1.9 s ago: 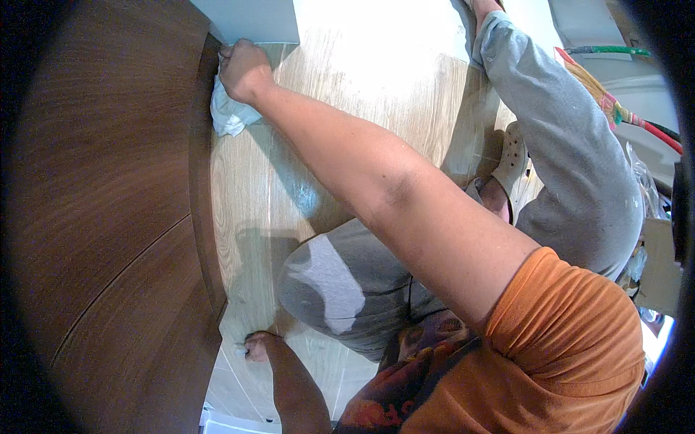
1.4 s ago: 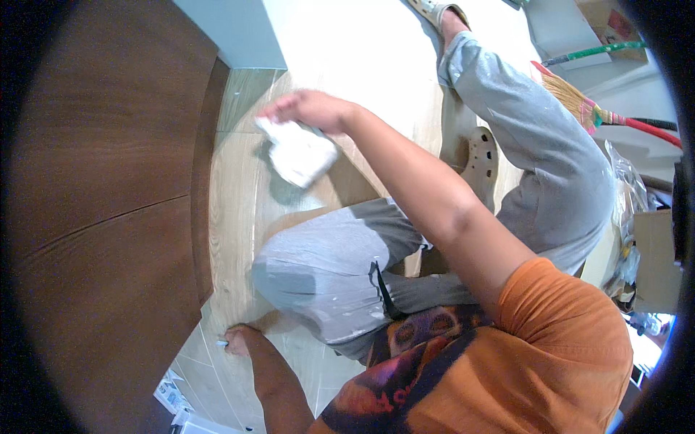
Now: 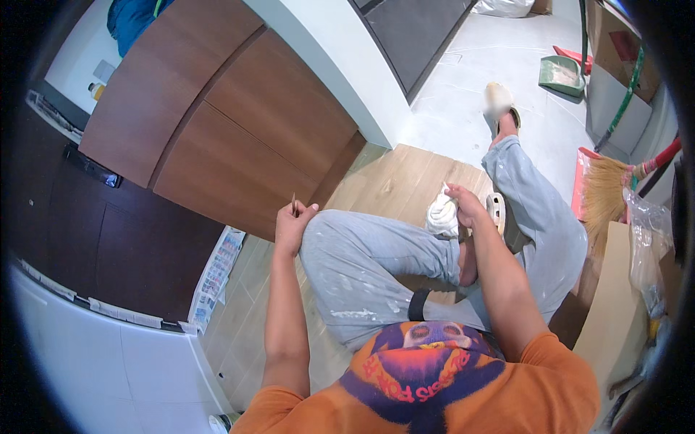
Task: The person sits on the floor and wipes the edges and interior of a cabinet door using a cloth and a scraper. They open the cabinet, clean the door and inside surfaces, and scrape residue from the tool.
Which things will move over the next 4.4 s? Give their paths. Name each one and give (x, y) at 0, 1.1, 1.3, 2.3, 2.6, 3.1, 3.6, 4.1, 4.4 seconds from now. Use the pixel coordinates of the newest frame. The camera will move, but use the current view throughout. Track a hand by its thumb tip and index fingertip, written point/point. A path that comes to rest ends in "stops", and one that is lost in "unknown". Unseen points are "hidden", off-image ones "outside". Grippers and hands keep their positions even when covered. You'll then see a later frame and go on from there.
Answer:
white stained cloth: (442, 215) (397, 206) (386, 200) (389, 205) (397, 197) (389, 203) (408, 167) (342, 206) (349, 204)
scraper blade with taped handle: (294, 204) (374, 196) (371, 195) (376, 189) (378, 184) (371, 194) (365, 203) hidden hidden
left hand: (316, 208)/(308, 217) (379, 198)/(380, 193) (370, 193)/(374, 190) (375, 190)/(377, 186) (379, 193)/(374, 190) (382, 207)/(377, 194) (364, 200)/(364, 196) (344, 182)/(362, 183) (345, 185)/(364, 185)
right hand: (446, 191)/(443, 184) (398, 192)/(396, 189) (388, 192)/(382, 184) (392, 182)/(381, 188) (402, 180)/(386, 184) (384, 190)/(382, 194) (408, 148)/(398, 155) (360, 189)/(360, 185) (371, 188)/(370, 189)

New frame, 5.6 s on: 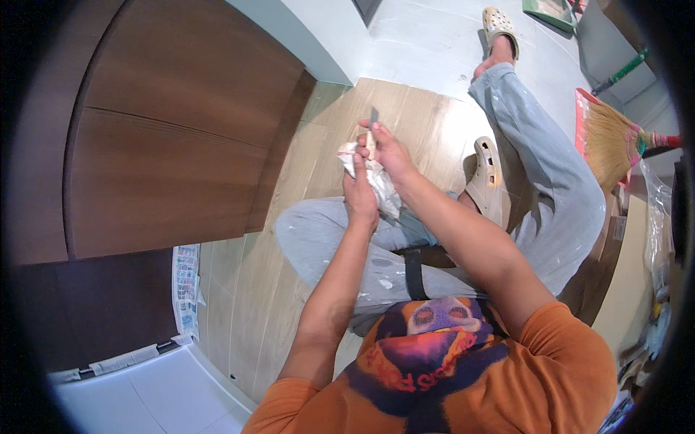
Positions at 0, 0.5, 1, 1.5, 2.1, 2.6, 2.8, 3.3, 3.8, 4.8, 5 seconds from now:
white stained cloth: (375, 182) (374, 178) (89, 146) (107, 149) (106, 351) (105, 343) (105, 346) (150, 419) (140, 374) (306, 386) (294, 391)
scraper blade with taped handle: (371, 130) (376, 123) (447, 96) (450, 98) (437, 110) (396, 115) (382, 117) (371, 127) (340, 114) (249, 229) (230, 216)
brown cabinet door with white inner face: (157, 184) (157, 184) (171, 182) (182, 181) (165, 278) (156, 283) (158, 288) (166, 304) stops
left hand: (355, 156)/(366, 151) (360, 161)/(367, 156) (100, 142)/(91, 136) (85, 148)/(80, 138) (94, 339)/(91, 322) (93, 334)/(90, 321) (94, 343)/(81, 318) (133, 426)/(125, 414) (133, 393)/(104, 371) (296, 387)/(290, 373) (281, 394)/(274, 378)
right hand: (375, 124)/(361, 125) (384, 117)/(368, 115) (448, 91)/(437, 86) (455, 92)/(444, 86) (442, 102)/(428, 97) (400, 105)/(382, 103) (384, 106)/(366, 105) (369, 119)/(356, 120) (340, 107)/(321, 106) (246, 225)/(234, 229) (232, 215)/(220, 221)

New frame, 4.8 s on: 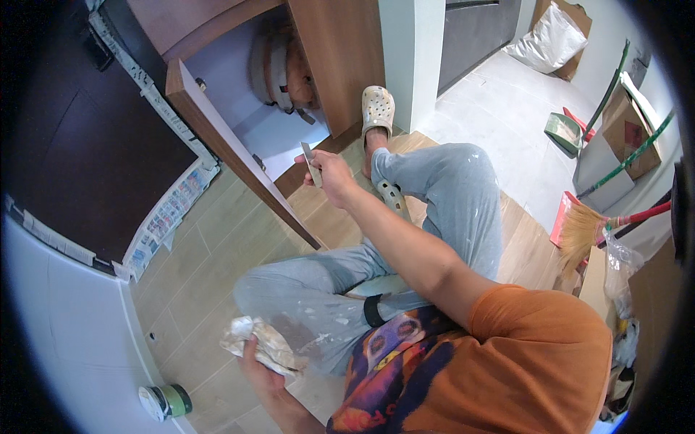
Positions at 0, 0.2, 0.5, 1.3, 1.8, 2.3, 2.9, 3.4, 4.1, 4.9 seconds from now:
white stained cloth: (262, 344) (253, 335) (306, 273) (359, 180) (344, 124) (322, 189) (316, 146) (309, 206) (282, 131) (175, 72)
scraper blade with taped handle: (312, 164) (315, 140) (310, 140) (321, 141) (288, 85) (159, 200) (102, 262) (98, 196) (96, 74) (96, 125)
brown cabinet door with white inner face: (230, 146) (230, 146) (230, 146) (230, 146) (230, 146) (230, 146) (230, 146) (230, 146) (209, 153) (212, 166)
left hand: (253, 337)/(249, 324) (240, 328)/(238, 311) (264, 246)/(285, 233) (333, 153)/(341, 149) (302, 92)/(294, 94) (188, 203)/(187, 161) (121, 269)/(121, 222) (116, 203)/(130, 165) (102, 87)/(113, 74) (109, 129)/(115, 117)
right hand: (313, 158)/(298, 158) (319, 138)/(302, 139) (312, 140)/(298, 134) (332, 143)/(321, 131) (340, 120)/(338, 110) (335, 201)/(326, 182) (329, 161)/(326, 154) (322, 208)/(312, 199) (273, 127)/(268, 132) (190, 80)/(178, 73)

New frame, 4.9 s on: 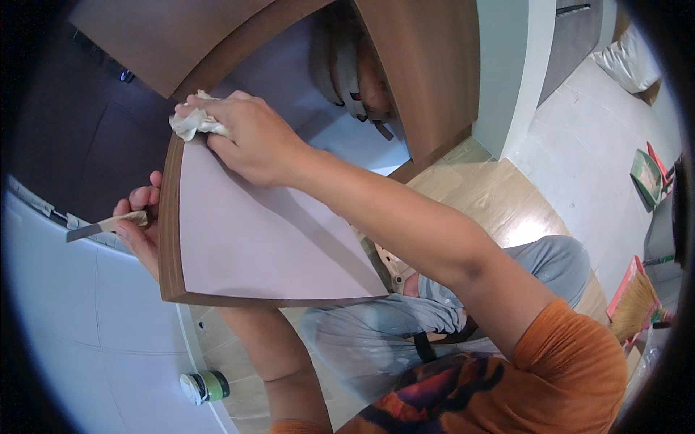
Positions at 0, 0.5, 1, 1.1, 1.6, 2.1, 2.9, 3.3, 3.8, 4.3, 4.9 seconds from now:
white stained cloth: (195, 120) (183, 168) (191, 224) (190, 154) (200, 103) (201, 250) (351, 191) (355, 196) (321, 203) (245, 149) (353, 228)
scraper blade with taped handle: (106, 226) (213, 251) (262, 258) (266, 255) (280, 248) hidden hidden hidden hidden hidden hidden
brown cabinet door with white inner face: (266, 228) (272, 242) (286, 263) (272, 230) (280, 200) (244, 192) (273, 227) stops
left hand: (124, 229)/(129, 202) (270, 262)/(271, 257) (271, 260)/(275, 257) (275, 258)/(278, 254) (286, 256)/(287, 252) (279, 256)/(281, 250) (277, 257)/(280, 251) (274, 261)/(276, 254) (274, 270)/(277, 262) (277, 269)/(280, 261) (279, 253)/(283, 245)
right hand: (218, 132)/(200, 119) (206, 175)/(168, 171) (223, 226)/(166, 224) (215, 165)/(174, 161) (215, 109)/(189, 105) (242, 258)/(176, 255) (344, 163)/(327, 179) (345, 168)/(333, 170) (325, 206)/(315, 197) (257, 161)/(241, 145) (358, 227)/(348, 220)

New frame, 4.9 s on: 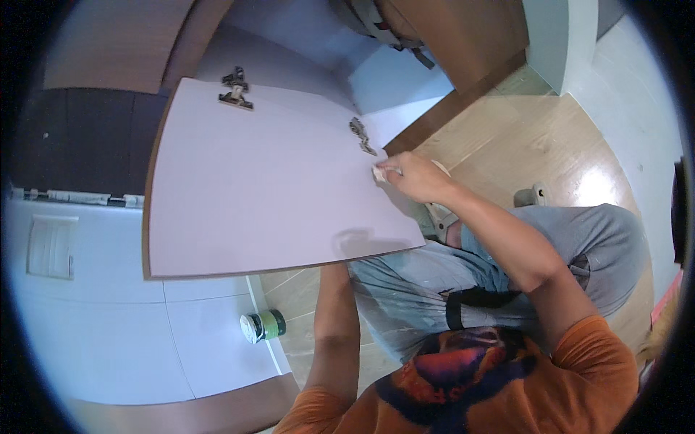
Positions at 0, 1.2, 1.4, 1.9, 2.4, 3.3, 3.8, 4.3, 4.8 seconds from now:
white stained cloth: (382, 174) (209, 260) (202, 269) (177, 202) (201, 268) (410, 239) (430, 242) (399, 177) (400, 173)
scraper blade with taped handle: hidden hidden hidden (143, 255) (140, 269) hidden hidden hidden hidden
brown cabinet door with white inner face: (266, 184) (266, 184) (266, 184) (227, 204) (260, 194) (290, 199) (292, 197) (285, 204) (289, 196)
left hand: (309, 203)/(315, 194) (301, 199)/(309, 189) (260, 215)/(270, 200) (142, 207)/(146, 189) (154, 233)/(155, 196) (148, 205)/(155, 175) (143, 175)/(125, 194) (198, 205)/(214, 188) (214, 202)/(232, 185)
right hand: (387, 173)/(378, 165) (238, 285)/(185, 262) (243, 281)/(174, 269) (199, 213)/(159, 192) (238, 291)/(178, 270) (418, 252)/(414, 229) (414, 232)/(422, 224) (392, 164)/(393, 161) (390, 159)/(391, 152)

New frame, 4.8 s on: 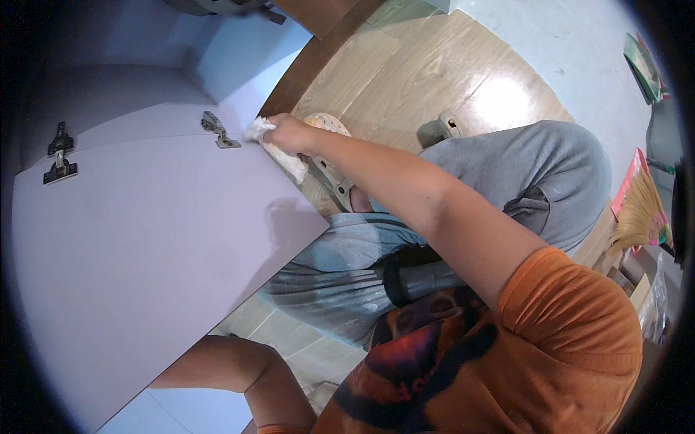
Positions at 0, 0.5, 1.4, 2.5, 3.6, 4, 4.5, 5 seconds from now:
white stained cloth: (278, 150) (282, 159) (313, 116) (282, 67) (320, 103) (323, 106) (333, 115) (333, 124)
brown cabinet door with white inner face: (152, 250) (152, 252) (150, 235) stops
left hand: (94, 294)/(98, 264) (114, 294)/(119, 268) (200, 253)/(207, 238) (204, 257)/(209, 243) (204, 250)/(211, 237) (198, 244)/(204, 231) (202, 246)/(207, 234) (207, 254)/(212, 242)
right hand: (260, 140)/(261, 130) (269, 153)/(266, 144) (306, 105)/(299, 105) (300, 72)/(291, 64) (319, 107)/(317, 100) (319, 116)/(324, 106) (332, 136)/(335, 106) (344, 146)/(343, 118)

